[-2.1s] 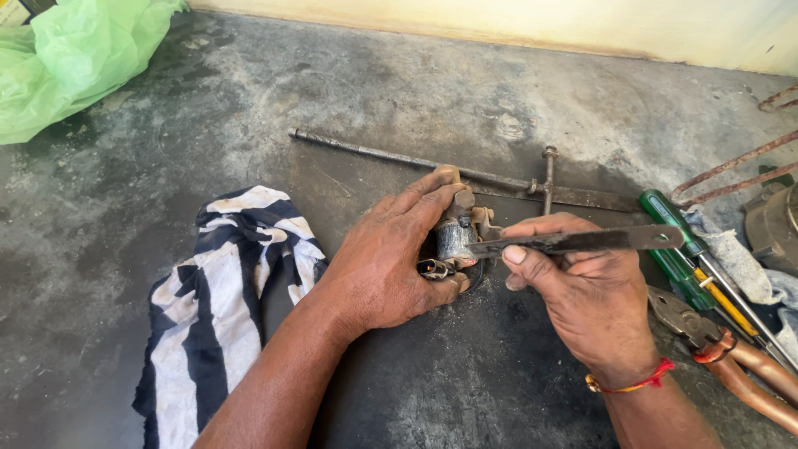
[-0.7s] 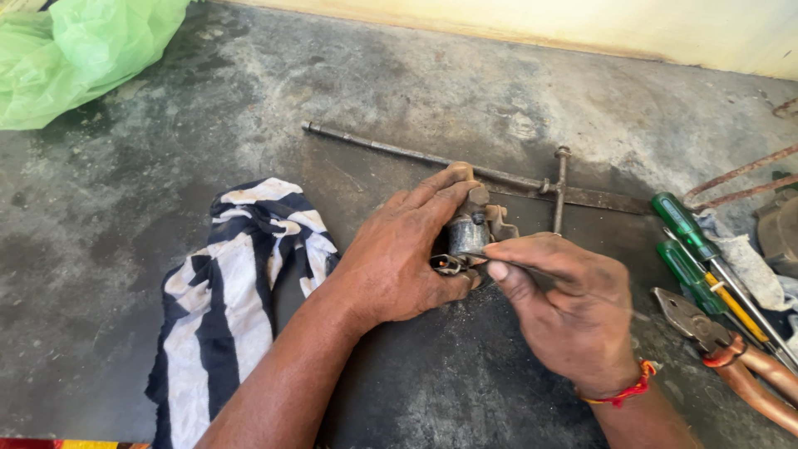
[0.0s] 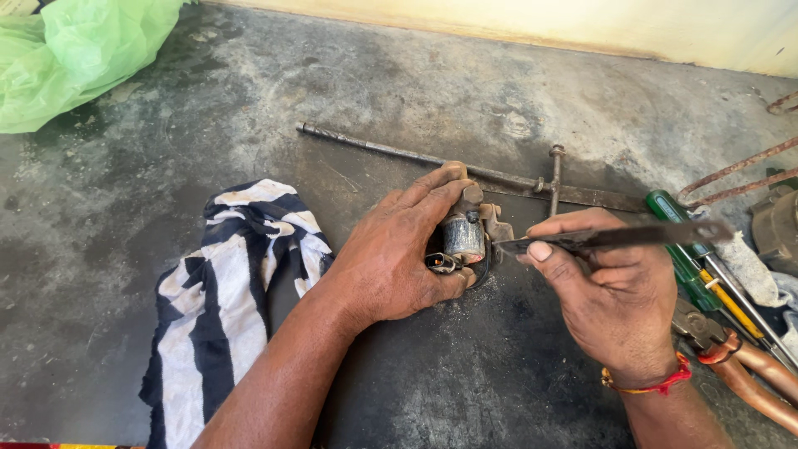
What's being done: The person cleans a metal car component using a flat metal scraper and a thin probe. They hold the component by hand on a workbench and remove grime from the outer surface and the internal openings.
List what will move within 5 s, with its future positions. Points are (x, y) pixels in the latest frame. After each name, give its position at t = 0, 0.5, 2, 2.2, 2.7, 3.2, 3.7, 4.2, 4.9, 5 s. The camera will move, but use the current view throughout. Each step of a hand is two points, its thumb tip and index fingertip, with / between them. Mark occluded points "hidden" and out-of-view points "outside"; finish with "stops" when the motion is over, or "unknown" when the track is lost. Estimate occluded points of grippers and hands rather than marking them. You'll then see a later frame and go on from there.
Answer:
flat metal scraper blade: (611, 238) (567, 227) (556, 203) (567, 200) (558, 184) (586, 223) (573, 230) (554, 191) (544, 177) (546, 175)
right hand: (530, 246)/(533, 229) (499, 247)/(503, 233) (500, 228)/(508, 210) (507, 224)/(516, 212) (504, 219)/(515, 213) (514, 241)/(524, 218) (503, 245)/(506, 231) (499, 216)/(501, 210) (490, 208)/(491, 199) (494, 209)/(498, 199)

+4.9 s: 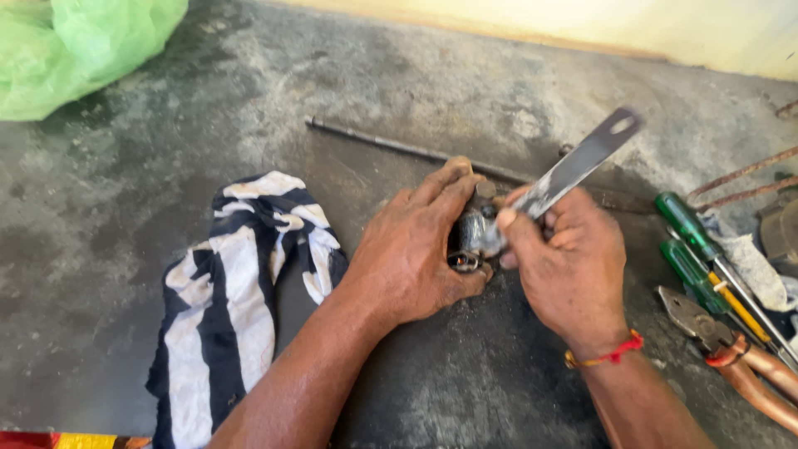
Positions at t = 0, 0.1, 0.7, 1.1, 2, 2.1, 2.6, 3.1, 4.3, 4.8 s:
flat metal scraper blade: (561, 180) (563, 178) (598, 176) (588, 184) (587, 184) (568, 203) (590, 193) (578, 182) (583, 242) (584, 242)
left hand: (477, 288)/(468, 181) (477, 286)/(470, 178) (481, 289)/(474, 180) (486, 288)/(474, 179) (484, 291)/(475, 178) (483, 291)/(472, 172) (480, 288)/(480, 178) (482, 285)/(475, 173) (467, 287)/(482, 171) (469, 284)/(478, 177)
right hand: (504, 209)/(506, 201) (508, 211)/(513, 201) (526, 208)/(528, 198) (523, 213)/(522, 204) (522, 220)/(525, 209) (500, 234)/(502, 224) (521, 222)/(522, 214) (516, 209)/(521, 201) (527, 248)/(538, 238) (531, 235)/(541, 223)

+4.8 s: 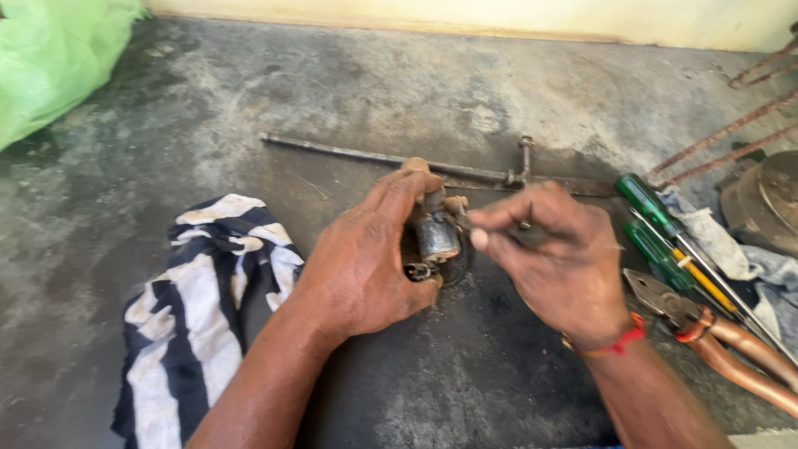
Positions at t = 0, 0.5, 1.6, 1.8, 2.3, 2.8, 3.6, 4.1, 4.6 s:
flat metal scraper blade: (534, 237) (537, 251) (516, 279) (508, 301) (495, 289) (496, 290) (523, 287) (513, 287) (525, 291)
left hand: (429, 290)/(428, 182) (426, 289)/(430, 176) (434, 289)/(436, 173) (437, 286)/(435, 170) (436, 290)/(436, 175) (440, 286)/(433, 178) (438, 291)/(435, 179) (437, 279)/(432, 167) (444, 282)/(440, 172)
right hand: (485, 235)/(490, 223) (475, 247)/(478, 236) (461, 263)/(470, 254) (458, 264)/(469, 259) (459, 264)/(469, 251) (441, 265)/(459, 250) (476, 261)/(481, 253) (474, 260)/(483, 240) (490, 269)/(492, 248)

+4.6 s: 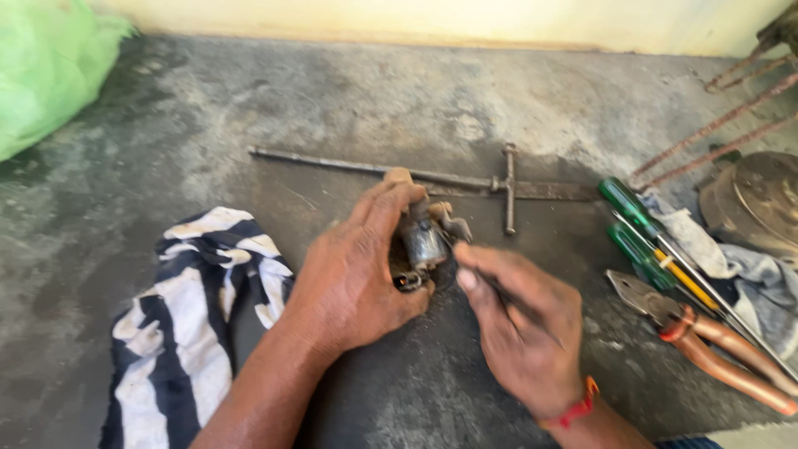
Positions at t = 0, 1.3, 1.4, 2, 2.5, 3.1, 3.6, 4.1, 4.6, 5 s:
flat metal scraper blade: (501, 293) (518, 279) (521, 282) (493, 304) (505, 280) (514, 289) (501, 317) (515, 273) (510, 279) (509, 283)
left hand: (426, 287)/(417, 181) (426, 284)/(414, 183) (419, 289)/(407, 188) (425, 286)/(412, 185) (421, 296)/(408, 195) (419, 287)/(406, 185) stops
right hand: (468, 273)/(469, 253) (472, 263)/(469, 246) (469, 262)/(466, 245) (452, 267)/(456, 248) (465, 263)/(469, 250) (477, 271)/(474, 258) (461, 283)/(462, 271) (475, 259)/(475, 243) (467, 261)/(468, 249) (461, 263)/(460, 251)

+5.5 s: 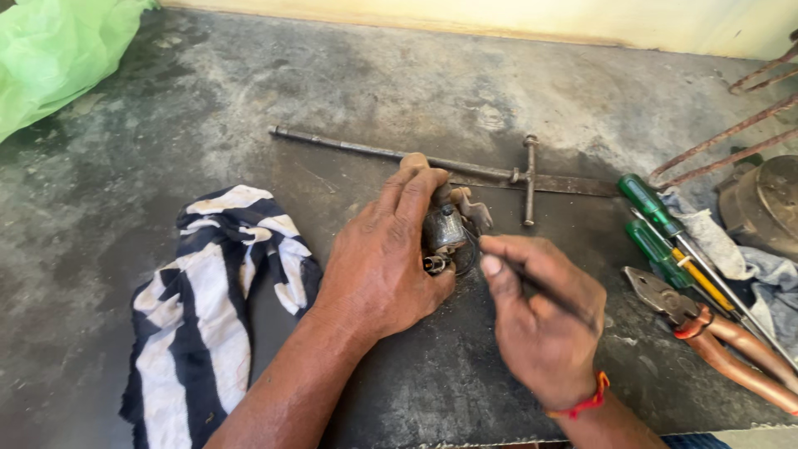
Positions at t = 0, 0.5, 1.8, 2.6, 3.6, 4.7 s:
grimy metal car component: (445, 220) (444, 221) (450, 220) (453, 219) (437, 199) (422, 214)
flat metal scraper blade: (534, 283) (505, 325) (545, 290) (559, 243) (547, 285) (594, 211)
left hand: (445, 280)/(436, 175) (456, 274)/(435, 171) (452, 272)/(437, 169) (457, 214)/(416, 147) (412, 220)/(380, 126) (433, 219)/(407, 204)
right hand: (491, 259)/(494, 245) (470, 277)/(470, 256) (490, 268)/(487, 254) (513, 237)/(504, 230) (492, 254)/(495, 238) (552, 198)/(549, 192)

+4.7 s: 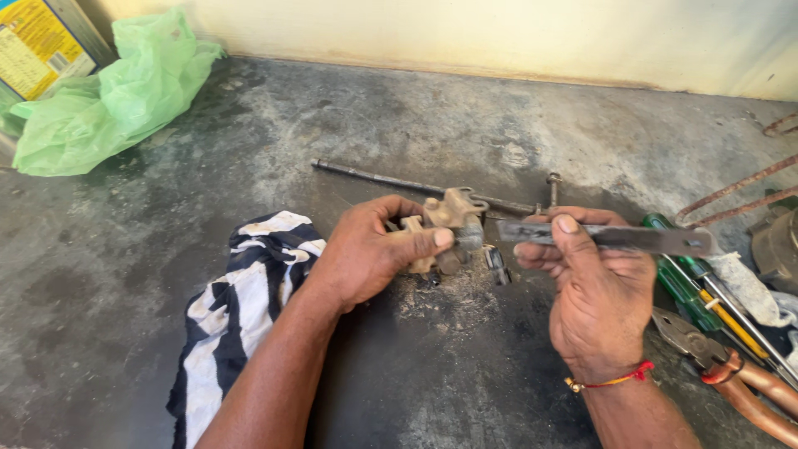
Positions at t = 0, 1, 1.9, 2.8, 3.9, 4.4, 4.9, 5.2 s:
grimy metal car component: (443, 233) (455, 222) (471, 234) stops
flat metal scraper blade: (607, 237) (619, 229) (624, 223) (615, 218) (599, 221) (602, 219) (600, 219) (595, 230)
left hand: (452, 238)/(430, 224) (456, 238)/(435, 203) (474, 256)/(462, 212) stops
right hand: (566, 223)/(564, 217) (560, 214)/(567, 210) (559, 213)/(567, 201) (549, 211)/(550, 206) (537, 220)/(542, 215) (539, 212)/(540, 205) (533, 219)/(535, 214) (525, 228)/(523, 221)

